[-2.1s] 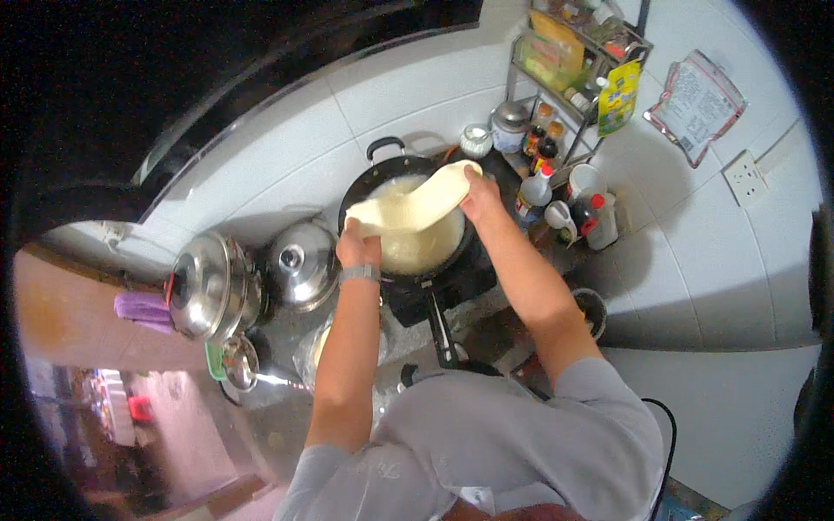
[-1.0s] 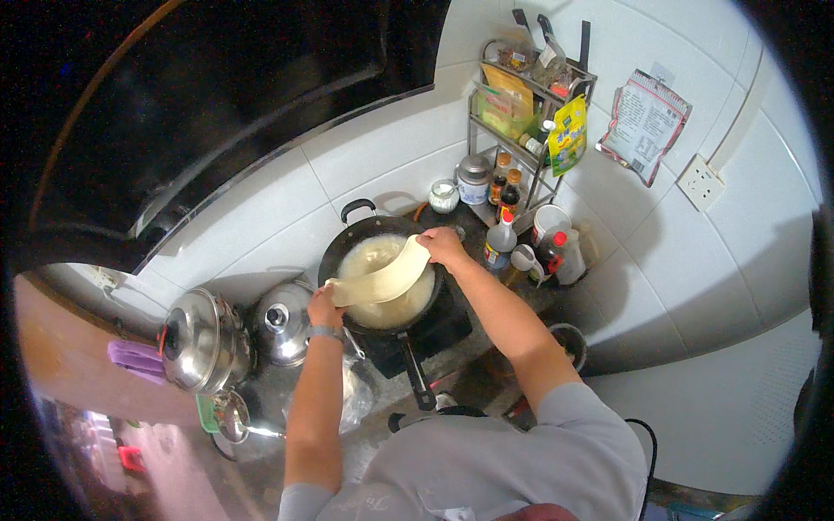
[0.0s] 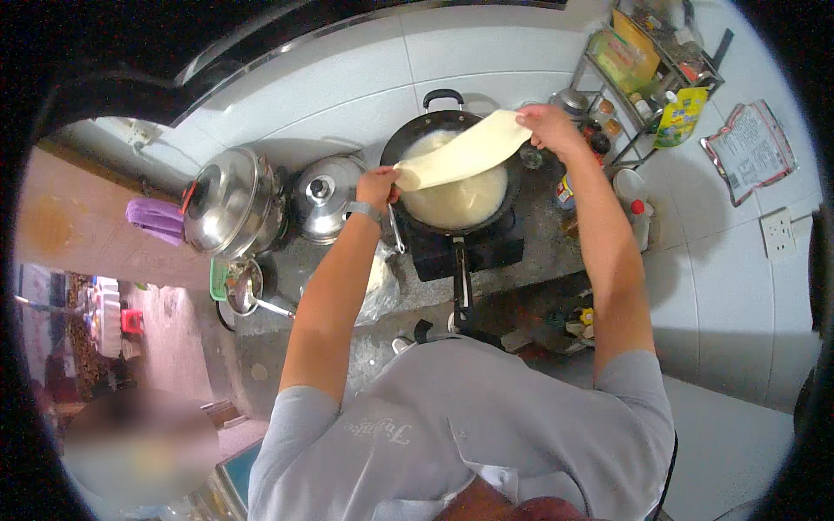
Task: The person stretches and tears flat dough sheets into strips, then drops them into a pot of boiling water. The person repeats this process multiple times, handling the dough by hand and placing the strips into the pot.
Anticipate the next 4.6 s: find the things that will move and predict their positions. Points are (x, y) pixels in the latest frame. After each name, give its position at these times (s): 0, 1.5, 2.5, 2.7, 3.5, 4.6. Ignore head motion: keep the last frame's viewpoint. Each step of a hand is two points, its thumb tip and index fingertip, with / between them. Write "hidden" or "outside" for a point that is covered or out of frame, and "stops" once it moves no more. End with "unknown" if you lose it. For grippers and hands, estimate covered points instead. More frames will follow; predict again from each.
flat dough strip: (464, 154) (446, 154) (434, 146) (415, 107) (374, 150) (351, 163)
left hand: (399, 171)/(399, 170) (385, 155)/(386, 152) (383, 170)/(381, 169) (426, 160)/(407, 133) (318, 157)/(352, 134) (229, 212)/(246, 182)
right hand: (520, 120)/(517, 120) (499, 134)/(500, 130) (466, 90)/(463, 80) (411, 86)/(407, 72) (442, 148)/(396, 136) (514, 112)/(482, 95)

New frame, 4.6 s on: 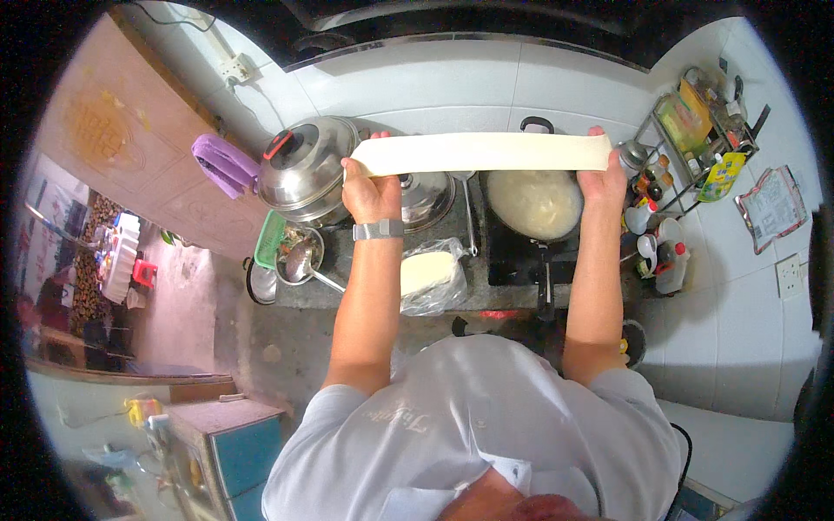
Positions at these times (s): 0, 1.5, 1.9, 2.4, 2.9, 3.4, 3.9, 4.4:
flat dough strip: (482, 152) (305, 283) (293, 339) (281, 361) (279, 409) (233, 437) (224, 446) (263, 467)
left hand: (346, 162)/(373, 139) (174, 335)/(177, 318) (154, 389)/(157, 371) (147, 495)/(145, 477) outside/(150, 511) (121, 472)/(123, 462) (197, 434)/(206, 424) (223, 434)/(226, 429)
right hand: (610, 148)/(588, 129) (449, 177)/(445, 175) (404, 220)/(396, 224) (449, 214)/(436, 218) (449, 234)/(435, 234) (386, 320)/(384, 325) (202, 403)/(216, 437) (205, 444)/(207, 430)

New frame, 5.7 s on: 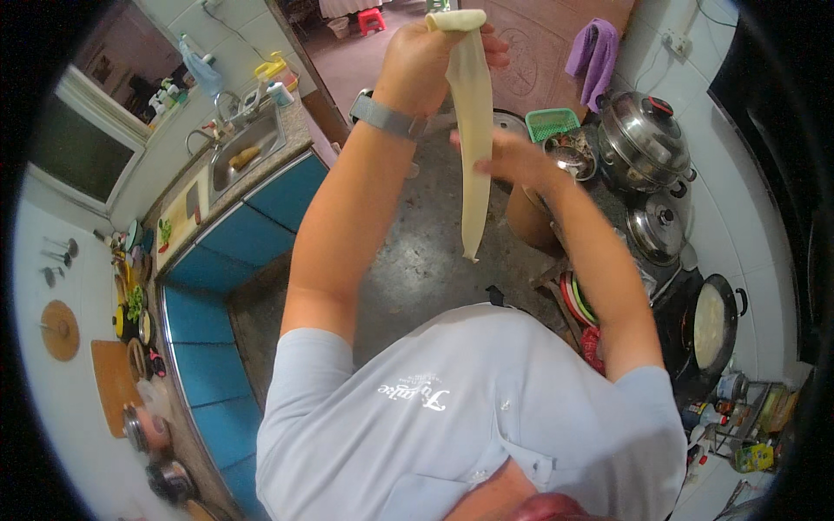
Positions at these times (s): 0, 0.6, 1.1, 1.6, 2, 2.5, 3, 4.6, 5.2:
flat dough strip: (474, 124) (447, 129) (464, 185) (525, 246) (551, 237) (511, 217) (517, 217) (537, 137) (572, 128)
left hand: (464, 17)/(484, 26) (369, 14)/(378, 18) (380, 116)/(387, 112) (450, 199)/(455, 205) (495, 237)/(503, 244) (484, 217)/(499, 237) (480, 214)/(484, 234) (464, 248)/(466, 257) (424, 272)/(426, 274)
right hand: (470, 150)/(456, 137) (494, 212)/(487, 220) (521, 229)/(516, 240) (530, 227)/(523, 237) (551, 223)/(540, 237) (532, 205)/(528, 224) (515, 198)/(514, 217) outside unknown

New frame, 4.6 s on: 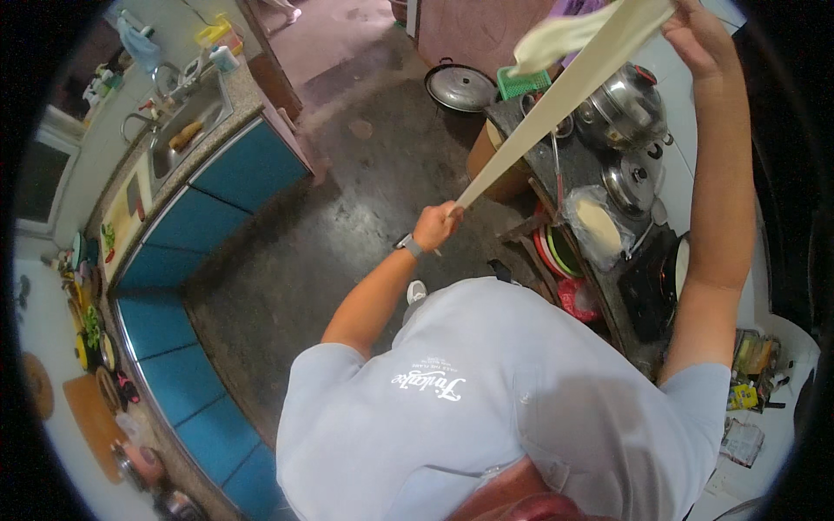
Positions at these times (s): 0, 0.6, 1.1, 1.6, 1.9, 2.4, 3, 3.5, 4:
flat dough strip: (560, 98) (589, 93) (612, 93) (583, 103) (518, 127) (484, 153) (458, 184) (369, 128) (405, 55)
left hand: (457, 209)/(459, 219) (409, 237)/(410, 239) (385, 248)/(381, 254) (456, 208)/(448, 187) (516, 160)/(509, 145) (478, 166)/(472, 182) (280, 200)/(287, 227) (305, 78)/(325, 109) outside

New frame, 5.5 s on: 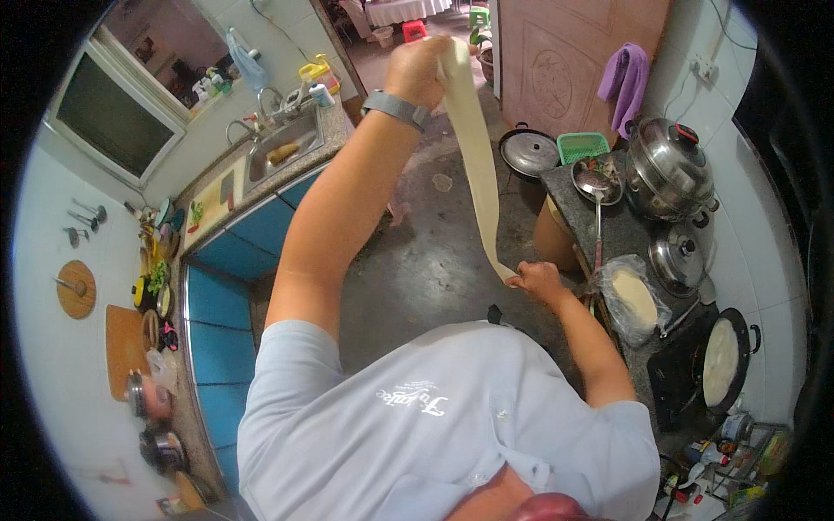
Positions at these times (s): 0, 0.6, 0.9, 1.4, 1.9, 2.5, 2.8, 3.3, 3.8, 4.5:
flat dough strip: (477, 156) (497, 148) (489, 175) (478, 193) (500, 245) (545, 193) (572, 189) (543, 248) (557, 267) (531, 258)
left hand: (443, 35)/(457, 39) (501, 78)/(511, 85) (495, 92)/(503, 98) (503, 121)/(502, 131) (500, 120)/(500, 130) (525, 159)/(530, 157) (563, 198)/(568, 192) (528, 237)/(528, 230) (512, 227)/(516, 232) (541, 233)/(550, 243)
right hand: (512, 275)/(523, 269) (524, 160)/(528, 150) (493, 153)/(489, 152) (487, 187)/(496, 189) (507, 187)/(512, 174) (566, 156)/(559, 151) (584, 155)/(576, 153) (582, 255)/(581, 258) (548, 230)/(543, 231) (563, 252)/(568, 248)

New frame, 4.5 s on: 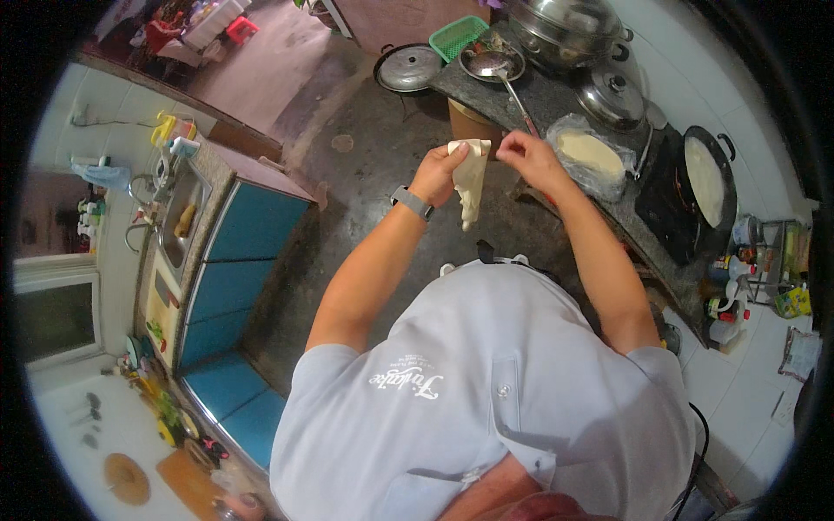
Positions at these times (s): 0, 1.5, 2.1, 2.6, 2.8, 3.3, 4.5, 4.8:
flat dough strip: (470, 176) (589, 162) (665, 172) (559, 89) (509, 37) (642, 54) (746, 158) (739, 161)
left hand: (466, 146)/(481, 150) (590, 167)/(592, 165) (625, 123)/(632, 132) (452, 32)/(460, 33) (394, 34)/(402, 37) outside/(531, 6) (767, 143)/(764, 154) (757, 151)/(751, 162)
right hand: (499, 152)/(502, 145) (596, 181)/(598, 177) (706, 209)/(703, 196) (784, 316)/(783, 308) (788, 327)/(787, 319) (781, 214)/(778, 207) (756, 150)/(755, 151) (755, 158)/(753, 160)

